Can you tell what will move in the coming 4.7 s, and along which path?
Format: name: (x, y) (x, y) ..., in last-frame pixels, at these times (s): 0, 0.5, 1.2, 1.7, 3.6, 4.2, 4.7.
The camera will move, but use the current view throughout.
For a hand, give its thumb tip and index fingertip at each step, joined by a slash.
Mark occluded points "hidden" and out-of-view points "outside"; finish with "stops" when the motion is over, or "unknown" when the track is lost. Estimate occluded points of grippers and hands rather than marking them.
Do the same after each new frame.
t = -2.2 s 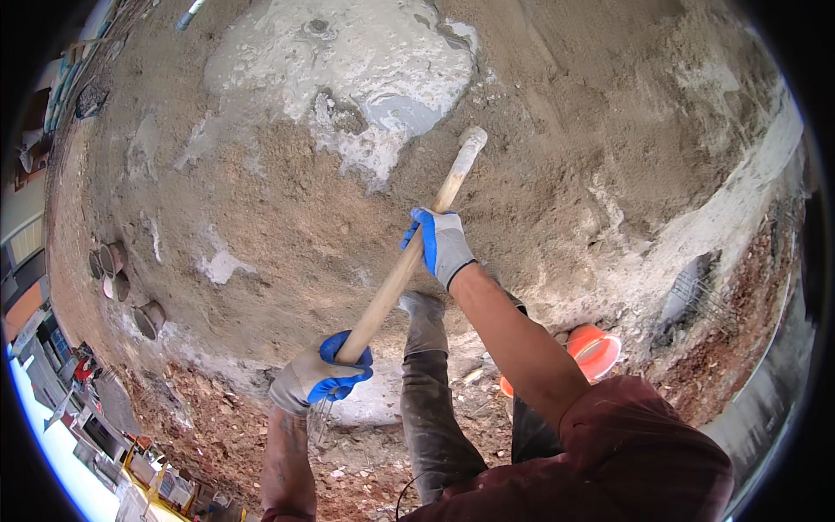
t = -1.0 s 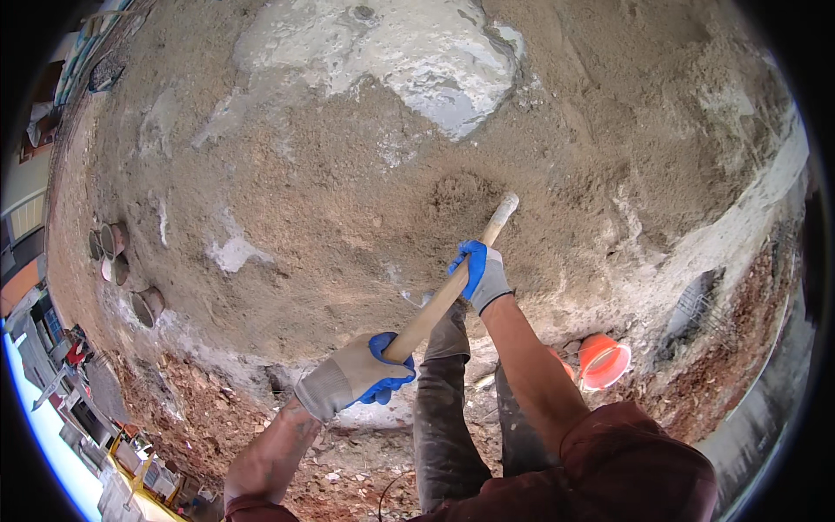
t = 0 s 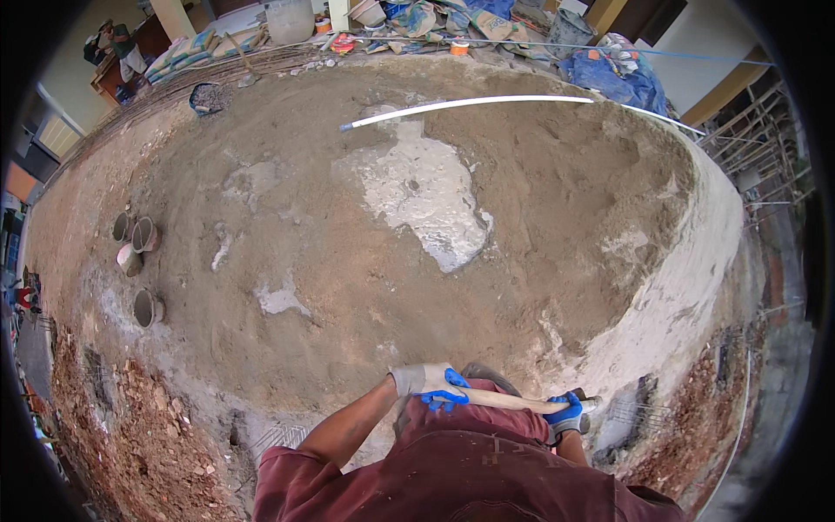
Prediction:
wooden-handled hoe: (511, 402) (505, 382) (495, 380) (476, 355) (573, 341) (573, 345) (589, 301)
left hand: (465, 400)/(467, 397) (442, 336)/(437, 348) (412, 372)/(413, 379) (387, 388)/(397, 391) (551, 341)/(548, 345) (533, 371)/(534, 366) (547, 337)/(545, 335)
right hand: (569, 392)/(568, 402) (551, 379)/(547, 385) (560, 351)/(559, 362) (525, 298)/(526, 307) (591, 322)/(590, 327) (599, 309)/(598, 313) (608, 268)/(607, 269)

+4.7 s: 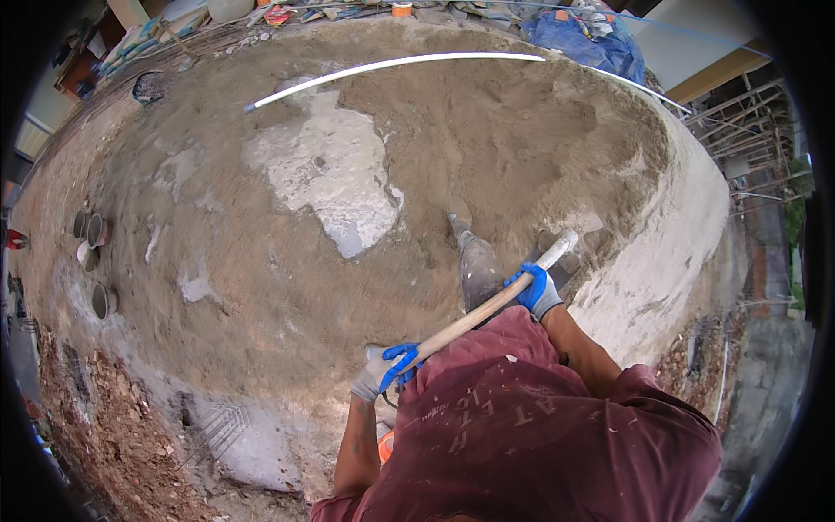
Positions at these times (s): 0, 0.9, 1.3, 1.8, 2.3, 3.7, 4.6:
wooden-handled hoe: (485, 311) (442, 96) (449, 139) (444, 140) (402, 187) (416, 223) (423, 281)
left hand: (411, 356)/(417, 350) (460, 130)/(454, 131) (478, 152)/(472, 159) (468, 163)/(458, 169) (424, 239)/(417, 239) (424, 254)/(408, 261) (382, 269)/(384, 272)
right hand: (523, 266)/(523, 268) (431, 80)/(432, 83) (433, 135)/(435, 137) (430, 136)/(433, 137) (392, 175)/(398, 177) (409, 214)/(411, 217) (440, 286)/(442, 284)

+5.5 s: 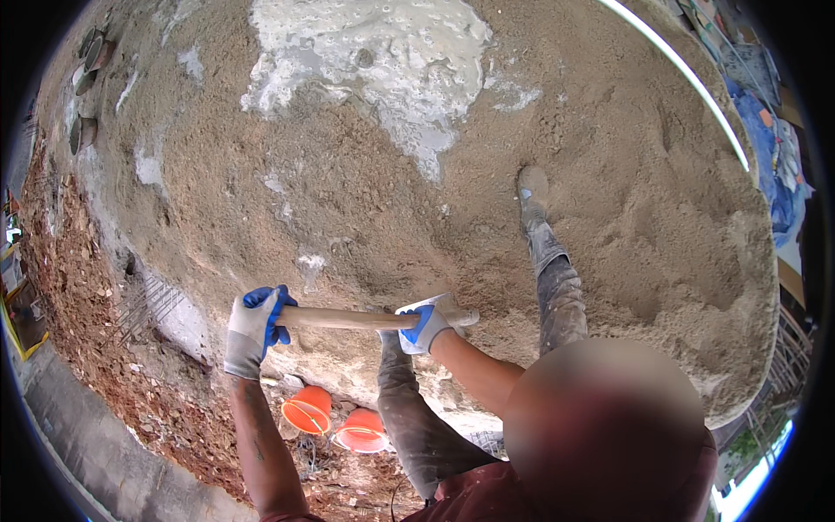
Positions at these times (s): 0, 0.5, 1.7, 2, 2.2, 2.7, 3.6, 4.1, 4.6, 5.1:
wooden-handled hoe: (378, 321) (438, 255) (551, 385) (560, 353) (522, 308) (576, 245) (659, 227) (684, 227) (704, 254) (761, 273)
left hand: (281, 289)/(289, 306) (388, 221)/(393, 233) (415, 378)/(424, 382) (418, 340)/(423, 344) (453, 292)/(451, 299) (566, 249)/(557, 252) (616, 347)/(625, 332) (670, 320)/(662, 301) (719, 324)/(701, 313) (741, 407)/(732, 364)
right hand: (410, 307)/(407, 305) (451, 250)/(450, 251) (608, 350)/(604, 354) (600, 324)/(591, 326) (594, 267)/(583, 269) (619, 163)/(606, 165) (648, 148)/(645, 158) (670, 163)/(666, 173) (709, 200)/(693, 201) (770, 192)/(757, 195)

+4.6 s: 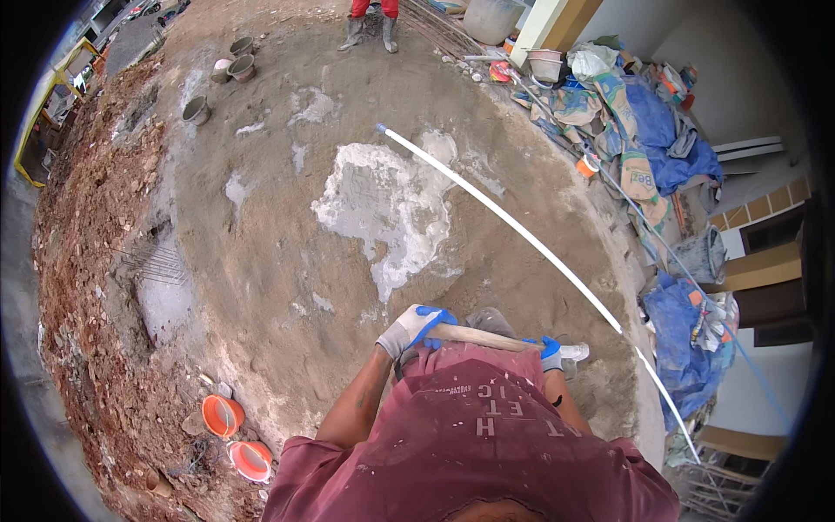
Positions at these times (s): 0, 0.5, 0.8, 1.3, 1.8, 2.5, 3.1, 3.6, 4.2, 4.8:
wooden-handled hoe: (502, 342) (513, 331) (532, 281) (580, 186) (532, 183) (514, 208) (466, 179) (412, 149) (453, 170) (470, 174)
long white PVC pipe: (561, 266) (561, 266) (561, 266) (561, 266) (561, 266) (561, 266) (561, 266) (516, 222) (634, 139) (641, 141)
left hand: (445, 315)/(450, 324) (446, 331)/(455, 333) (465, 337)/(466, 326) (583, 233)/(578, 232) (539, 198)/(535, 199) (524, 225)/(518, 226) (494, 233)/(485, 230) (458, 246)/(451, 241) (476, 179)/(470, 175) (481, 173)/(476, 171)
right hand: (544, 335)/(533, 337) (562, 310)/(555, 315) (558, 245)/(554, 249) (574, 161)/(576, 164) (514, 167)/(516, 172) (502, 200)/(503, 202) (457, 167)/(462, 165) (511, 261)/(515, 254) (634, 152)/(638, 151) (646, 149)/(652, 146)

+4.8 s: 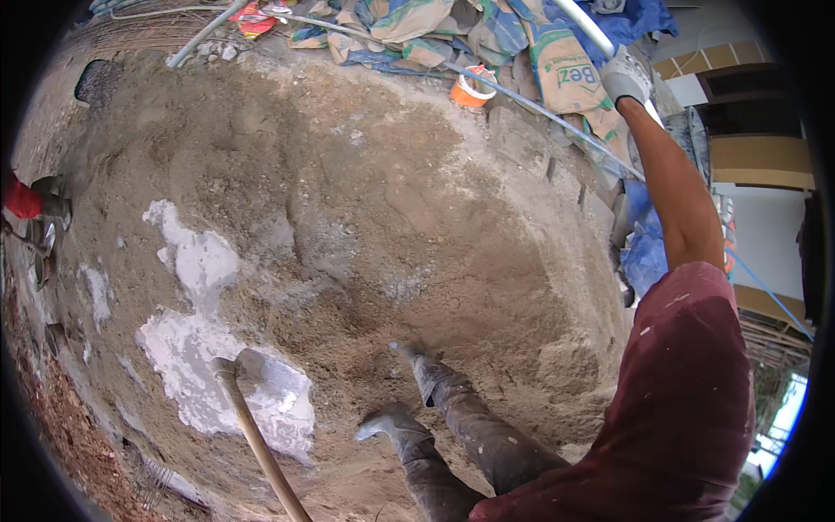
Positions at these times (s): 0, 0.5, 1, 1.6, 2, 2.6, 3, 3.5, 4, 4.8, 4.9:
wooden-handled hoe: (261, 450) (279, 390) (320, 400) (353, 415) (434, 365) (401, 329) (377, 379) (332, 456) (411, 326) (328, 496) (326, 497)
long white PVC pipe: (611, 55) hidden hidden (489, 2) stops
left hand: (272, 398)/(264, 393) (310, 420)/(304, 413) (384, 515)/(379, 508) outside (488, 466)/(473, 458) (427, 376)/(426, 376) (405, 440)/(405, 438) outside/(367, 521) (426, 392)/(427, 388) outside outside

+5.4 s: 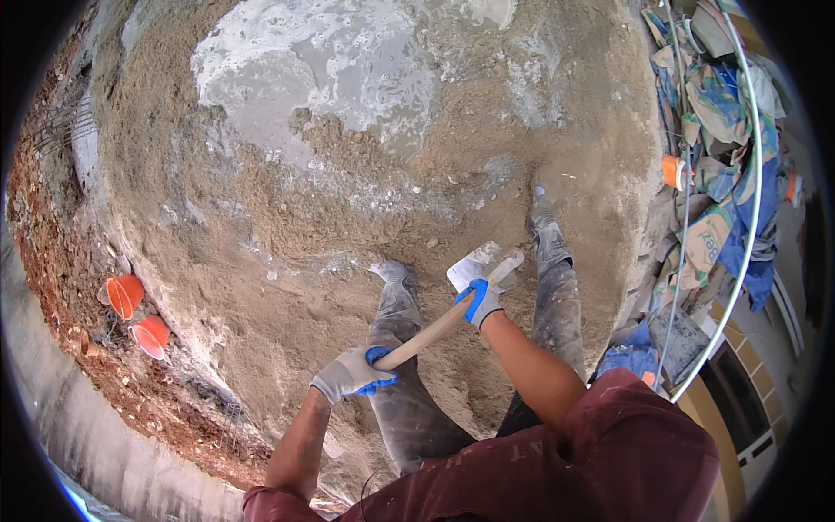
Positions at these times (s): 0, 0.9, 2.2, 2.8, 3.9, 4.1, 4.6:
wooden-handled hoe: (451, 317) (355, 216) (594, 121) (582, 136) (681, 72) (659, 12) outside
left hand: (391, 378)/(391, 365) (194, 238)/(211, 243) (622, 177)/(613, 180) (610, 194)/(595, 197) (694, 154)/(686, 148) (682, 77)/(674, 73) outside
right hand: (469, 279)/(473, 285) (394, 193)/(392, 199) (561, 98)/(564, 105) (563, 116)/(565, 119) (661, 44)/(665, 47) outside outside

